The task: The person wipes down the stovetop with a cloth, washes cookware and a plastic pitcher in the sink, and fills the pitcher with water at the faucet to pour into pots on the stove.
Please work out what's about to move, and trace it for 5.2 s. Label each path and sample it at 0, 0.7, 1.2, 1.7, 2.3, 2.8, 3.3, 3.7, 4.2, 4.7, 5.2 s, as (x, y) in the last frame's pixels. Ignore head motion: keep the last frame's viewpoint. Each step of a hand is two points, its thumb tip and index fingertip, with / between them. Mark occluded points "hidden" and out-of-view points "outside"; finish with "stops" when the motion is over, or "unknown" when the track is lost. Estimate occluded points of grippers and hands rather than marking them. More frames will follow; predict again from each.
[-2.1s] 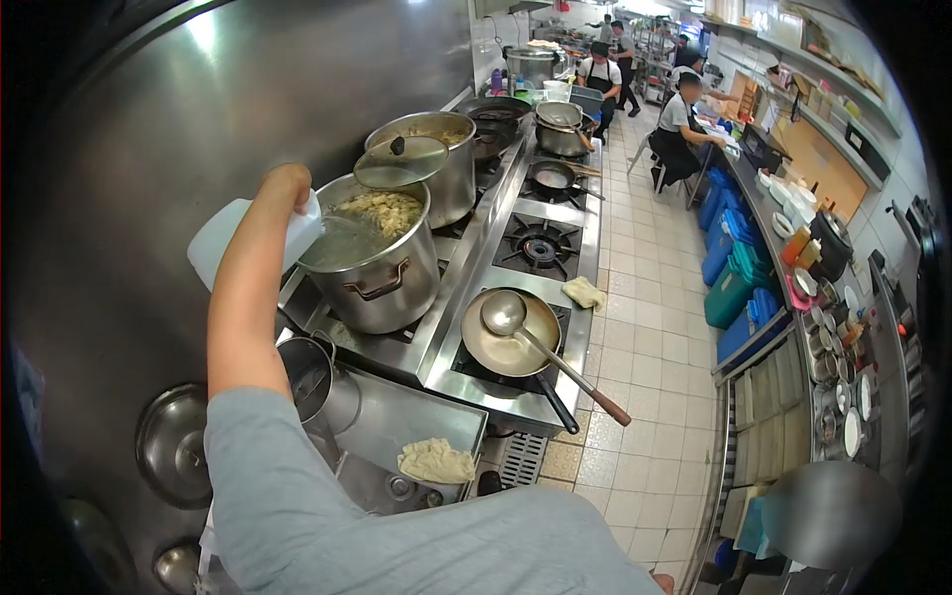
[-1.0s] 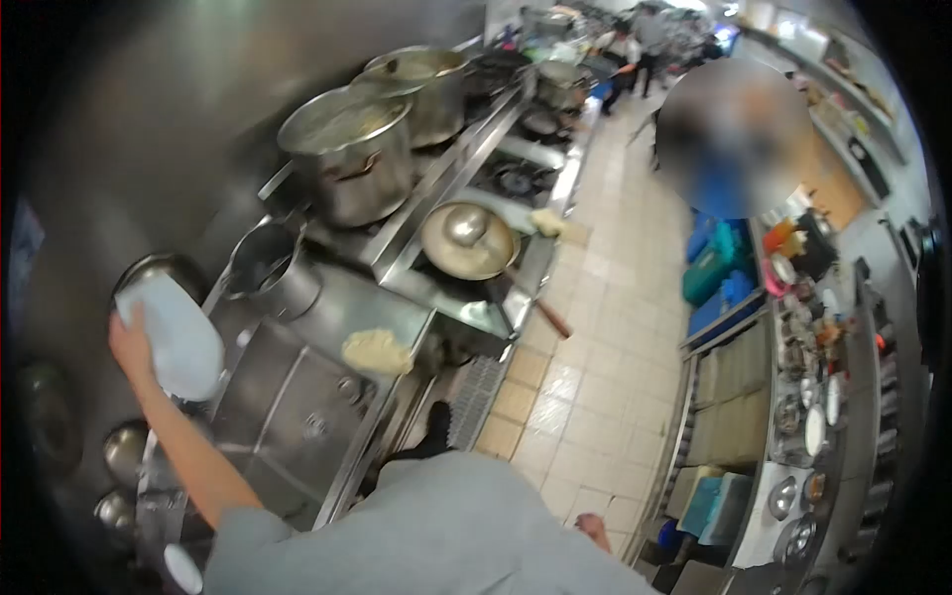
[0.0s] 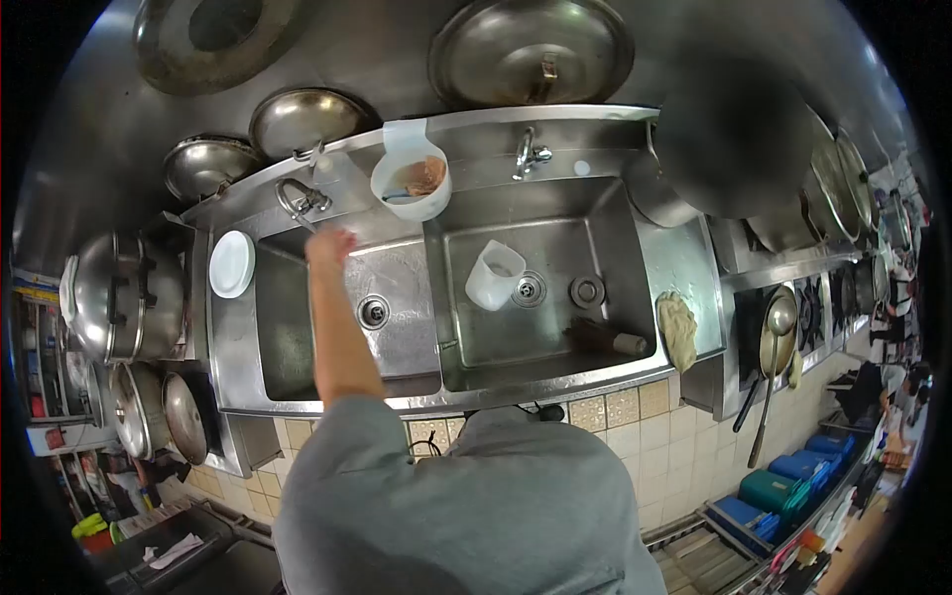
left hand: (335, 221)/(340, 221) (301, 196)/(302, 197) (384, 277)/(378, 274) (574, 160)/(554, 131) (535, 314)/(523, 307) (496, 264)/(478, 267) (524, 323)/(502, 310) (644, 428)/(650, 412) (645, 466)/(645, 455) (762, 468)/(763, 458) (810, 389)/(814, 374)
right hand: (621, 518)/(619, 520) (640, 534)/(643, 528) (614, 524)/(615, 518) (618, 531)/(620, 527) (599, 536)/(600, 531) (617, 529)/(619, 525) (561, 569)/(553, 568) (599, 588)/(595, 587) (630, 570)/(631, 568) (664, 582)/(660, 583) (713, 542)/(712, 543)

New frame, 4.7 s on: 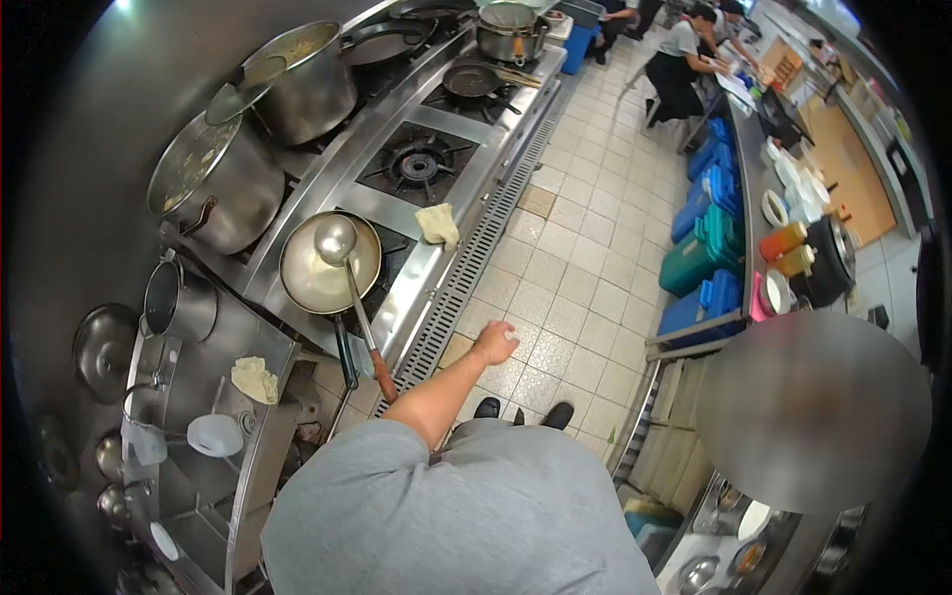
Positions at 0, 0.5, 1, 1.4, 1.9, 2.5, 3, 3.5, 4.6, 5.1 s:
left hand: (513, 337)/(507, 326) (454, 218)/(440, 203) (465, 224)/(449, 207) (466, 222)/(453, 211) (464, 225)/(449, 212) (462, 225)/(443, 210) (459, 228)/(442, 210) (460, 226)/(442, 209) (458, 224)/(439, 213) (456, 216)/(448, 217)
right hand: (600, 509)/(601, 510) (649, 398)/(651, 398) (602, 314)/(601, 317) (599, 336)/(598, 341) (490, 229)/(482, 239) (466, 232)/(463, 236) (466, 232)/(467, 235) (465, 232)/(465, 237) (469, 235)/(468, 243) (625, 275)/(626, 281)

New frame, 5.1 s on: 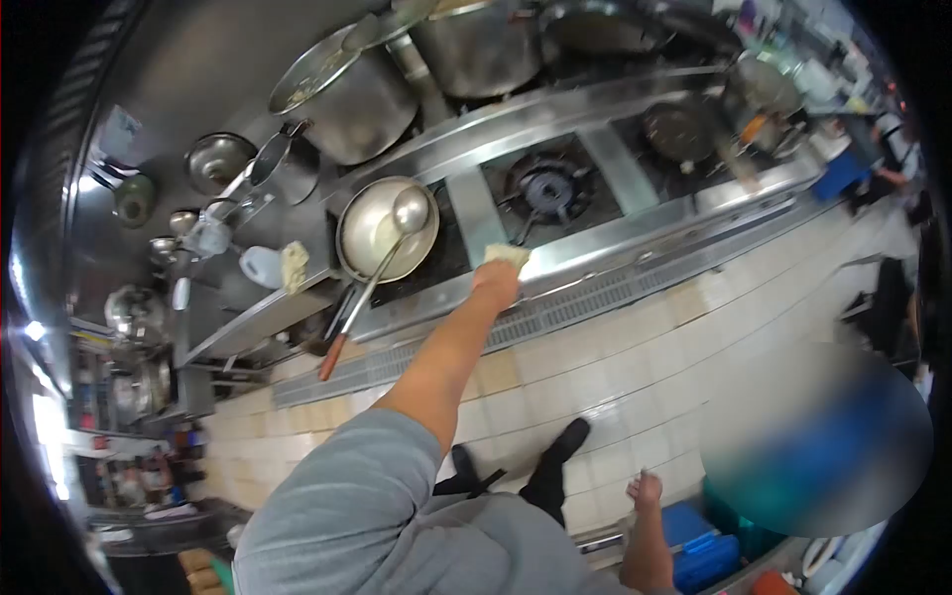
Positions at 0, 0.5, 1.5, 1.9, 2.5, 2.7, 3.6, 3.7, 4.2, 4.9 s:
steel ladle with wooden handle: (373, 281) (373, 281) (373, 281) (373, 281) (373, 281) (380, 291) (364, 296) (366, 299) (373, 298) (345, 307)
left hand: (510, 282)/(506, 275) (444, 447)/(446, 435) (349, 540)/(352, 541) (289, 493)/(291, 493) (283, 448)/(286, 448) (273, 412)/(275, 412) (275, 401)/(277, 401) (275, 403)/(276, 403) (282, 398)/(285, 397) (317, 323)/(332, 309)
right hand: (642, 466)/(640, 470) (580, 545)/(586, 550) (412, 443)/(424, 445) (346, 399)/(357, 400) (395, 382)/(406, 387) (355, 350)/(358, 354) (320, 365)/(332, 363) (320, 368)/(332, 367) (324, 356)/(335, 356) (291, 401)/(312, 387)

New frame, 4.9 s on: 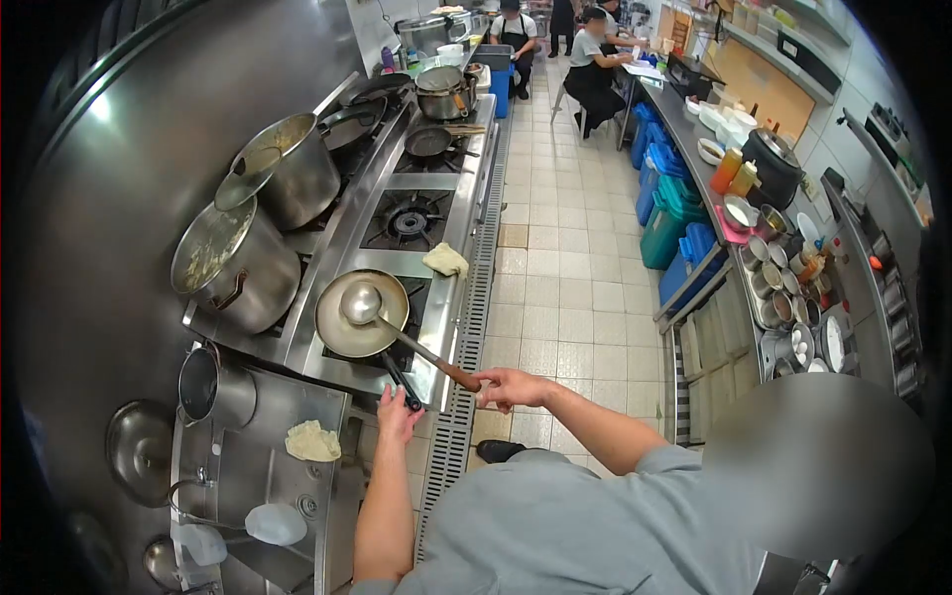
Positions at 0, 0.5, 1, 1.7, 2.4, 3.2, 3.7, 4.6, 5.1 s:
left hand: (402, 387)/(394, 381) (404, 391)/(401, 378) (400, 473)/(393, 470) (406, 453)/(405, 448) (390, 513)/(388, 511) outside outside (390, 548)/(389, 545) (389, 522)/(392, 527)
right hand: (479, 395)/(470, 381) (487, 376)/(468, 369) (602, 362)/(606, 366) (582, 362)/(587, 367) (582, 452)/(582, 452) (489, 485)/(489, 480) (515, 486)/(515, 480) (573, 456)/(573, 457) (571, 430)/(567, 429)

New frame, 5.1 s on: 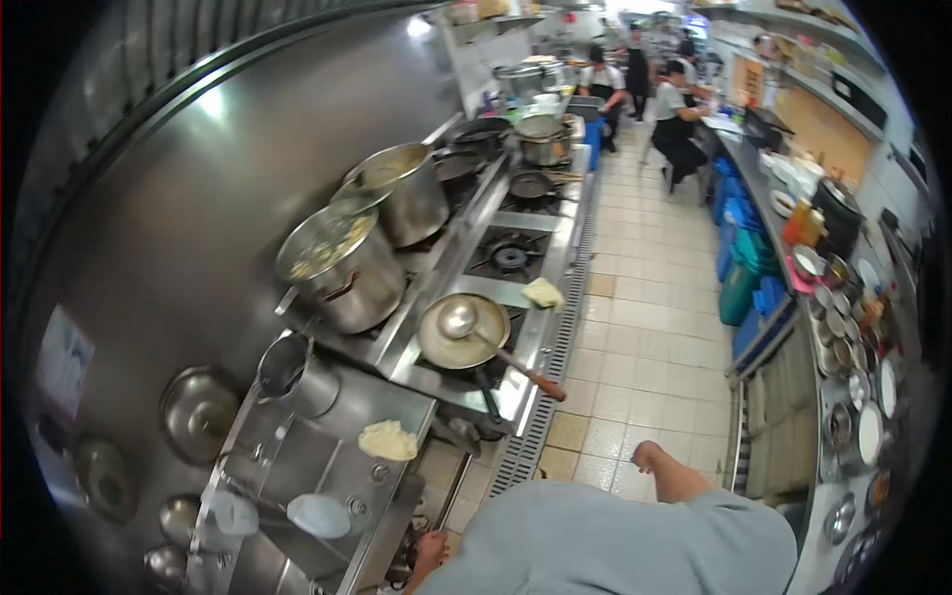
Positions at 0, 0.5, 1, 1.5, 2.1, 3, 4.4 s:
left hand: (444, 530)/(446, 535) (443, 532)/(443, 533) (445, 529)/(443, 528) (445, 526)/(452, 528) (442, 538)/(444, 536) (449, 541)/(441, 541) (302, 508)/(307, 514)
right hand: (638, 464)/(635, 464) (626, 464)/(622, 467) (618, 464)/(619, 467) (622, 471)/(625, 477) (623, 464)/(620, 468) (614, 458)/(613, 458) (575, 526)/(579, 523)

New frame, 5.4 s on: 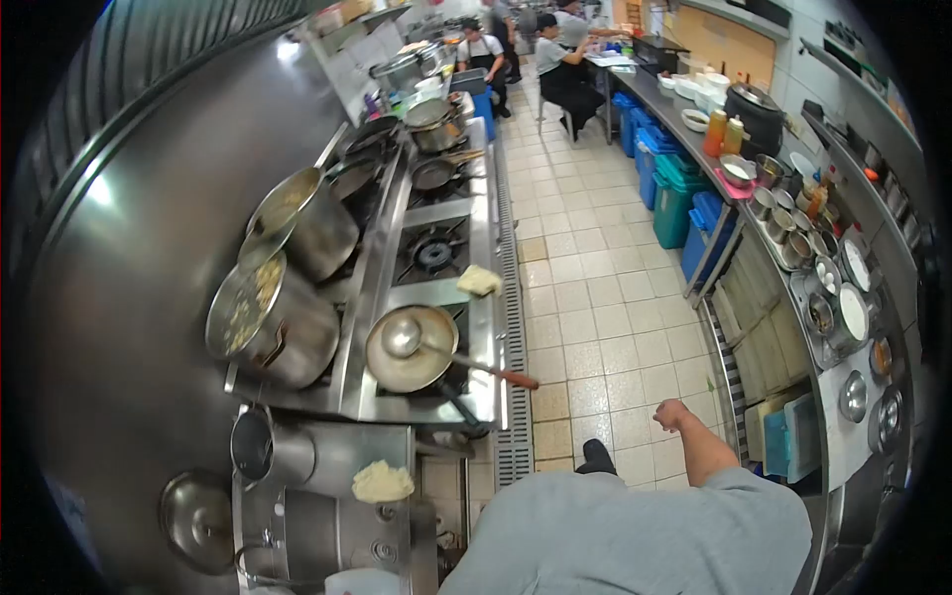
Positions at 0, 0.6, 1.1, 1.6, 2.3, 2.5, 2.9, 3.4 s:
translucent white plastic pitcher: (364, 583) (368, 497) (418, 254) (440, 140) (373, 128) (349, 134) (329, 153) (316, 174)
left hand: (360, 593)/(355, 590) (333, 520)/(329, 516) (378, 263)/(388, 272) (414, 140)/(416, 143) (352, 125)/(354, 129) (318, 126)/(323, 130) (302, 139)/(301, 148) (295, 159)/(284, 167)
right hand: (656, 414)/(660, 416) (651, 299)/(651, 294) (688, 298)/(691, 299) (688, 259)/(688, 262) (579, 186)/(581, 190) (593, 186)/(596, 190) (569, 166)/(570, 169) (554, 164)/(555, 167)

